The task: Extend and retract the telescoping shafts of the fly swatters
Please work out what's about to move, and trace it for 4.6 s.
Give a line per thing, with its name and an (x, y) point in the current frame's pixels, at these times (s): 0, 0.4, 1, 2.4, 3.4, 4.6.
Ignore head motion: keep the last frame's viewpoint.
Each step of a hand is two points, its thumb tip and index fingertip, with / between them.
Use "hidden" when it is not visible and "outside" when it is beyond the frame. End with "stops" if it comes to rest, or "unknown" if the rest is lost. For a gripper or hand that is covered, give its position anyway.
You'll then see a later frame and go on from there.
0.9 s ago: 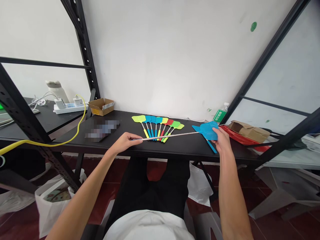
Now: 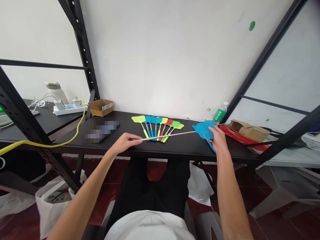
blue telescoping fly swatter: (182, 133) (181, 133) (178, 133) (174, 138) (169, 139) (164, 141)
left hand: (142, 141)/(143, 141) (142, 141)/(143, 140) (142, 141)/(143, 140) (142, 143)/(144, 142) (135, 139)/(135, 138) (145, 143)/(146, 141)
right hand: (208, 127)/(208, 126) (206, 127)/(206, 126) (201, 127)/(201, 128) (196, 134)/(193, 129) (187, 139)/(181, 136) (178, 141)/(174, 137)

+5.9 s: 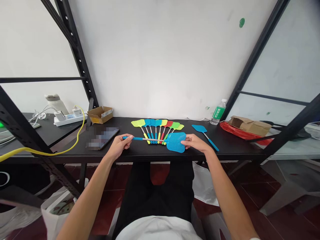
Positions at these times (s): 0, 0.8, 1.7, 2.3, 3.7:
blue telescoping fly swatter: (158, 140) (159, 139) (162, 137) (159, 132) (192, 127)
left hand: (134, 137)/(134, 141) (141, 144)/(141, 146) (143, 143)/(143, 147) (142, 140)/(143, 145) (200, 133)/(199, 134)
right hand: (181, 142)/(180, 142) (178, 132)/(177, 132) (183, 131)/(181, 131) (208, 142)/(210, 142) (212, 137)/(211, 138)

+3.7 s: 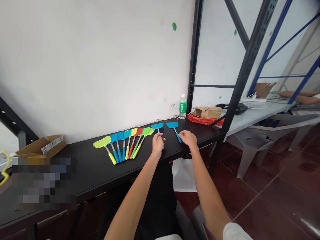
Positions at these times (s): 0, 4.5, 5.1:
blue telescoping fly swatter: (158, 131) (168, 135) (168, 135)
yellow-green telescoping fly swatter: (107, 150) (116, 136) (124, 141)
left hand: (167, 136)/(167, 136) (89, 155)/(88, 146) (111, 150)/(112, 149)
right hand: (180, 135)/(180, 135) (108, 147)/(111, 145) (124, 141)/(125, 141)

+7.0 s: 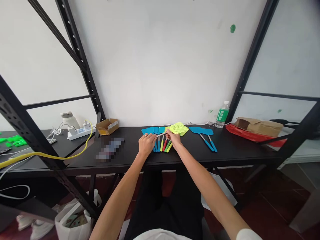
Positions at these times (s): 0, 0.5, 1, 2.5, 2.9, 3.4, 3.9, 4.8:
yellow-green telescoping fly swatter: (166, 133) (167, 132) (174, 133) (175, 133) (174, 134) (172, 136) (173, 136) (175, 135)
left hand: (156, 137)/(157, 136) (156, 137)/(156, 137) (157, 140)/(157, 138) (152, 136)/(152, 145) (153, 138)/(154, 144) (157, 142)/(157, 142) (158, 143)/(157, 147) (154, 139)/(154, 144)
right hand: (166, 129)/(167, 132) (167, 129)/(168, 132) (178, 129)/(176, 132) (186, 131)/(182, 130) (182, 129)/(179, 132) (174, 133)/(174, 135) (174, 132)/(175, 135) (177, 131)/(178, 134)

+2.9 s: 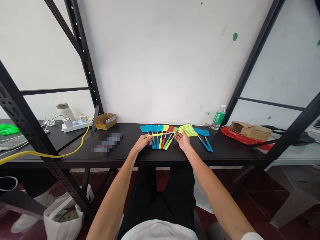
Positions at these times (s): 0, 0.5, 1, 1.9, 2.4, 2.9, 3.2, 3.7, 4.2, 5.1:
left hand: (153, 135)/(153, 141) (156, 139)/(156, 140) (157, 140)/(156, 144) (154, 137)/(153, 141) (152, 133)/(151, 143) (153, 136)/(152, 138) (152, 133)/(152, 144) (153, 136)/(153, 139) (154, 137)/(152, 136) (156, 138)/(153, 139)
right hand: (181, 128)/(178, 131) (173, 131)/(173, 134) (173, 131)/(174, 134) (176, 130)/(177, 132) (176, 129)/(177, 132) (176, 129)/(177, 133) (177, 129)/(177, 132) (178, 128)/(177, 132) stops

